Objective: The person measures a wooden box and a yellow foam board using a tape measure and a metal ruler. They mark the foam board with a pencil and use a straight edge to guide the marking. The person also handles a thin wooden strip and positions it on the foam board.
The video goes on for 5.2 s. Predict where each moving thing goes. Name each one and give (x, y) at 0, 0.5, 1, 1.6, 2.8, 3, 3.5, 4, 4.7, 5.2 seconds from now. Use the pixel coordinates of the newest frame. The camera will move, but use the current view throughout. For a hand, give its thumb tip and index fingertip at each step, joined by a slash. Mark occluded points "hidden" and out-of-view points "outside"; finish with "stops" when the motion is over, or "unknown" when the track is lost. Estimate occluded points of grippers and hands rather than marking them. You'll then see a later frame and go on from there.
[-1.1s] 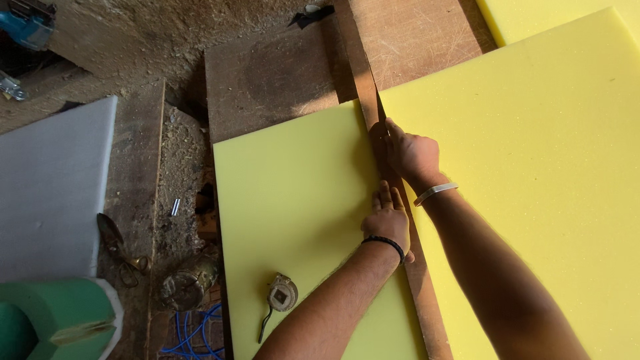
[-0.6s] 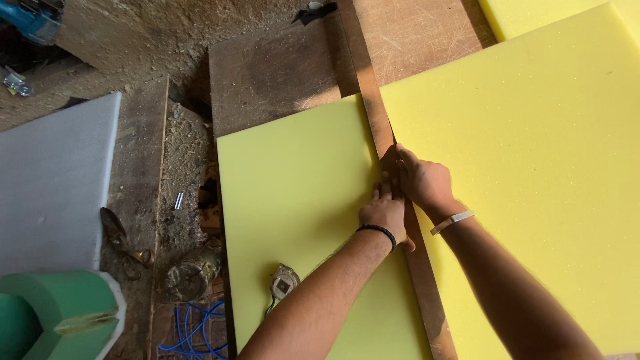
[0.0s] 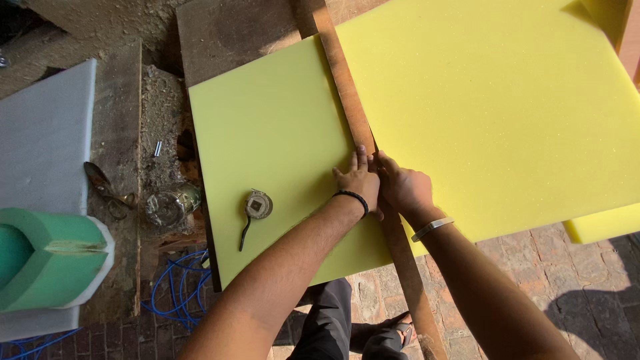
long wooden strip: (364, 145) (385, 199) (393, 217) (385, 203) (369, 185) (366, 173) (408, 136) outside outside outside
metal ruler-like blade: (374, 141) (411, 252) (422, 284) (430, 318) (393, 242) (387, 232) (450, 212) outside outside outside
round tape measure: (258, 205) (258, 205) (258, 205) (258, 205) (258, 205) (258, 205) (285, 194) (311, 184) outside outside
left hand: (379, 225)/(374, 171) (376, 213)/(369, 162) (397, 249)/(382, 192) (395, 250)/(379, 194) (305, 297)/(297, 279) (292, 267)/(286, 249) (281, 195)/(269, 180) (309, 158)/(314, 157) outside outside
right hand: (379, 172)/(379, 155) (421, 290)/(419, 267) (430, 327)/(430, 297) (439, 340)/(433, 316) (419, 301)/(417, 295) (405, 276)/(403, 277) (474, 272)/(471, 274) outside outside outside

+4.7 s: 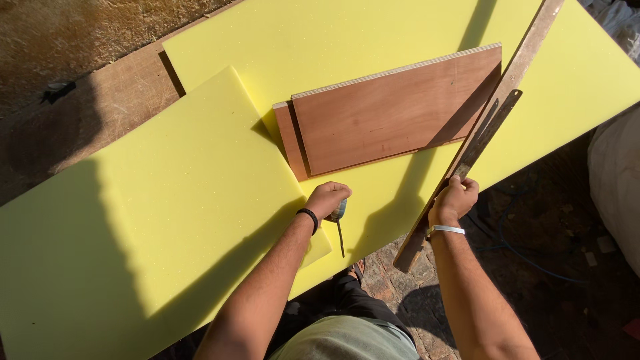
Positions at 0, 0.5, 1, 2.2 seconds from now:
long wooden strip: (490, 115) (509, 128) (472, 154) hidden
metal ruler-like blade: (488, 135) (489, 135) (423, 154) hidden
round tape measure: (338, 208) (343, 198) (348, 189) hidden
left hand: (349, 192)/(349, 193) (360, 194)/(350, 184) (327, 199)/(326, 187) outside
right hand: (457, 175)/(459, 178) (455, 157)/(460, 160) (393, 177)/(395, 181) (269, 206)/(277, 200)

